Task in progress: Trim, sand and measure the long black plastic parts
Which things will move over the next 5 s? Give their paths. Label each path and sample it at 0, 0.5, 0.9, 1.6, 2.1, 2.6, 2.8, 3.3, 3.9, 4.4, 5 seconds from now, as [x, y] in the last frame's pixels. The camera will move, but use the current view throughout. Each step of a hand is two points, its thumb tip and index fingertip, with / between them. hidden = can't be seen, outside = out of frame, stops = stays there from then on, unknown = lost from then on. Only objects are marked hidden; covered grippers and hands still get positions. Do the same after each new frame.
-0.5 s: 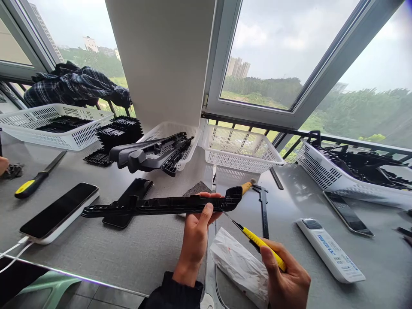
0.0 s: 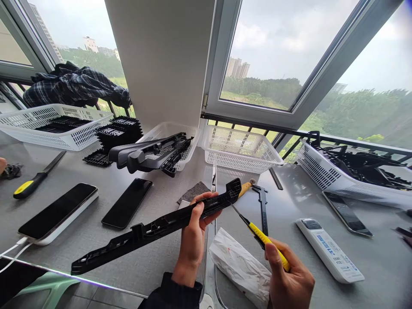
long black plastic part: [164, 226] [168, 222] [170, 224] [171, 223] [193, 214] [199, 214] [197, 216] [191, 216] [202, 225] [198, 232] [187, 239]
yellow and black utility knife: [261, 235] [255, 240] [260, 232] [260, 239] [263, 230] [245, 241] [245, 241] [260, 229] [250, 225] [256, 228] [246, 250]
left hand: [203, 200]/[210, 195] [205, 198]/[211, 196] [206, 199]/[213, 196] [198, 195]/[211, 195] [202, 198]/[215, 196] [200, 198]/[215, 198] [197, 200]/[212, 199] [191, 202]/[205, 197] [211, 214]/[216, 207] [207, 219]/[214, 213] [187, 224]/[204, 220]
right hand: [266, 242]/[262, 244] [257, 245]/[253, 241] [265, 240]/[261, 241] [263, 246]/[260, 243] [267, 237]/[261, 238] [249, 247]/[243, 253] [249, 246]/[246, 257] [273, 236]/[260, 245] [266, 239]/[256, 246] [271, 243]/[258, 245] [263, 268]/[249, 272]

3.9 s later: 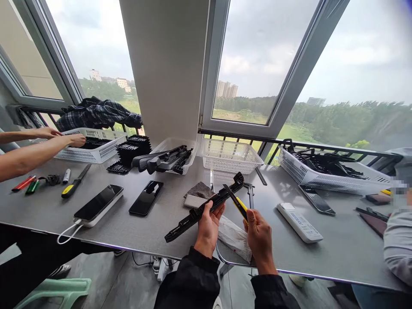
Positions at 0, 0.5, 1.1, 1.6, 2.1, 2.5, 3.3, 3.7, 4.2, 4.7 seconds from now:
long black plastic part: [205, 209] [202, 212] [195, 215] [190, 216] [191, 217] [193, 216] [202, 216] [199, 216] [196, 216] [194, 218]
yellow and black utility knife: [239, 204] [244, 206] [236, 218] [226, 231] [219, 226] [212, 235] [222, 237] [222, 236] [222, 238] [227, 241]
left hand: [211, 200]/[214, 195] [208, 203]/[213, 198] [194, 206]/[206, 201] [184, 205]/[201, 200] [189, 206]/[203, 201] [192, 205]/[204, 200] [211, 207]/[209, 205] unknown
right hand: [249, 210]/[245, 221] [252, 211]/[247, 220] [246, 223]/[241, 235] [232, 233]/[228, 241] [226, 233]/[221, 237] [205, 243]/[203, 230] [215, 238]/[213, 227] [216, 238]/[213, 229] [216, 240]/[211, 239] [221, 242]/[217, 238]

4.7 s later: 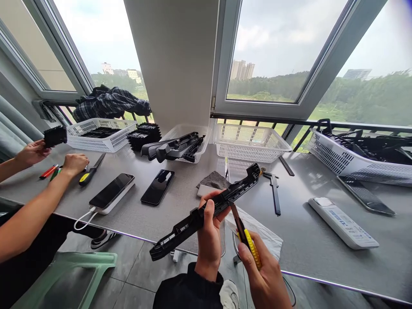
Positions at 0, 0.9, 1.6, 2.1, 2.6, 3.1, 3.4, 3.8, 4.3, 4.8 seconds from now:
long black plastic part: [207, 212] [216, 205] [209, 194] [220, 194] [230, 209] [230, 209] [235, 195] [235, 190] [232, 186] [234, 186]
yellow and black utility knife: [247, 239] [246, 238] [236, 245] [247, 241] [252, 230] [257, 220] [255, 221] [249, 219] [247, 219] [244, 221]
left hand: [210, 198]/[219, 195] [202, 195]/[224, 195] [188, 193]/[199, 196] [232, 214]/[217, 189] [228, 204]/[229, 211] [233, 211]/[230, 209] [232, 204]/[231, 203] [229, 202]/[229, 195] [222, 203]/[227, 190] [222, 204]/[228, 191]
right hand: [239, 241]/[234, 234] [238, 241]/[232, 233] [228, 250]/[223, 241] [239, 245]/[234, 238] unknown

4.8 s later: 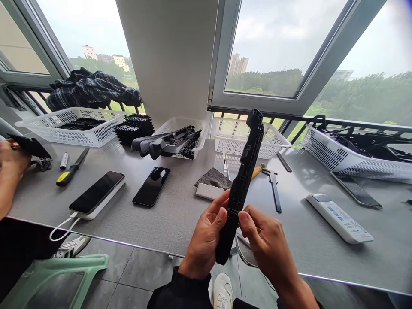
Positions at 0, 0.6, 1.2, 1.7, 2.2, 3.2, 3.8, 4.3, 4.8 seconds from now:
long black plastic part: [240, 186] [237, 193] [234, 197] [230, 197] [227, 205] [218, 194] [206, 184] [219, 200] [228, 211]
yellow and black utility knife: [251, 225] [253, 231] [248, 234] [253, 234] [250, 243] [267, 244] [258, 242] [258, 256] [260, 256]
left hand: [229, 208]/[232, 191] [226, 205]/[230, 193] [226, 207]/[229, 193] [229, 209]/[227, 190] [226, 205]/[225, 193] [224, 204]/[216, 191] [225, 202]/[214, 190] [223, 202]/[218, 188] [229, 209]/[230, 195]
right hand: [237, 212]/[247, 235] [231, 217]/[243, 236] [226, 225]/[239, 241] [230, 224]/[243, 241] [225, 234]/[244, 254] [241, 223]/[245, 241] [237, 225]/[236, 237] [229, 243]/[229, 240] [229, 245]/[236, 246]

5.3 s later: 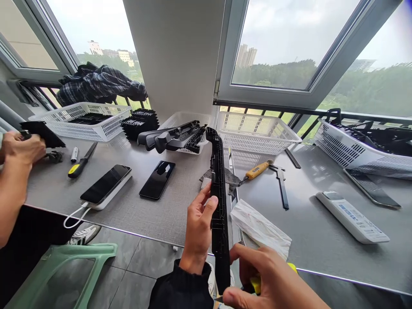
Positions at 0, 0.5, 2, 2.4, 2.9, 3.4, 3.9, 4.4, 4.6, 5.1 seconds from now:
long black plastic part: [219, 199] [231, 191] [234, 188] [244, 190] [256, 194] [240, 188] [250, 195] [250, 197] [253, 198] [244, 190]
yellow and black utility knife: [256, 283] [260, 260] [261, 261] [277, 249] [281, 239] [282, 254] [274, 234] [282, 234] [272, 235] [277, 230]
left hand: [218, 195]/[218, 183] [224, 198]/[235, 199] [233, 199]/[239, 204] [244, 205]/[241, 222] [248, 208]/[247, 229] [238, 201]/[235, 221] [245, 209]/[256, 221] [244, 213]/[254, 223] [246, 215]/[256, 224] [238, 210]/[245, 209]
right hand: [220, 292]/[226, 274] [230, 248]/[233, 248] [229, 249]/[249, 267] [250, 228]/[262, 251] [256, 220]/[269, 244] [250, 235]/[254, 253] [255, 214]/[259, 233] [256, 212]/[260, 229] [248, 214]/[261, 236] [253, 212]/[263, 236]

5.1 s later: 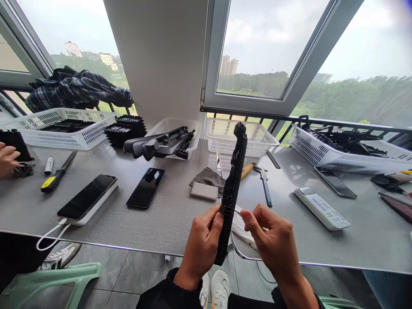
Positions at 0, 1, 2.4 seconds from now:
long black plastic part: [231, 192] [204, 173] [238, 197]
left hand: [226, 211]/[233, 210] [231, 220]/[224, 204] [233, 221]/[237, 204]
right hand: [239, 211]/[250, 233] [244, 212]/[249, 231] [247, 219]/[259, 239]

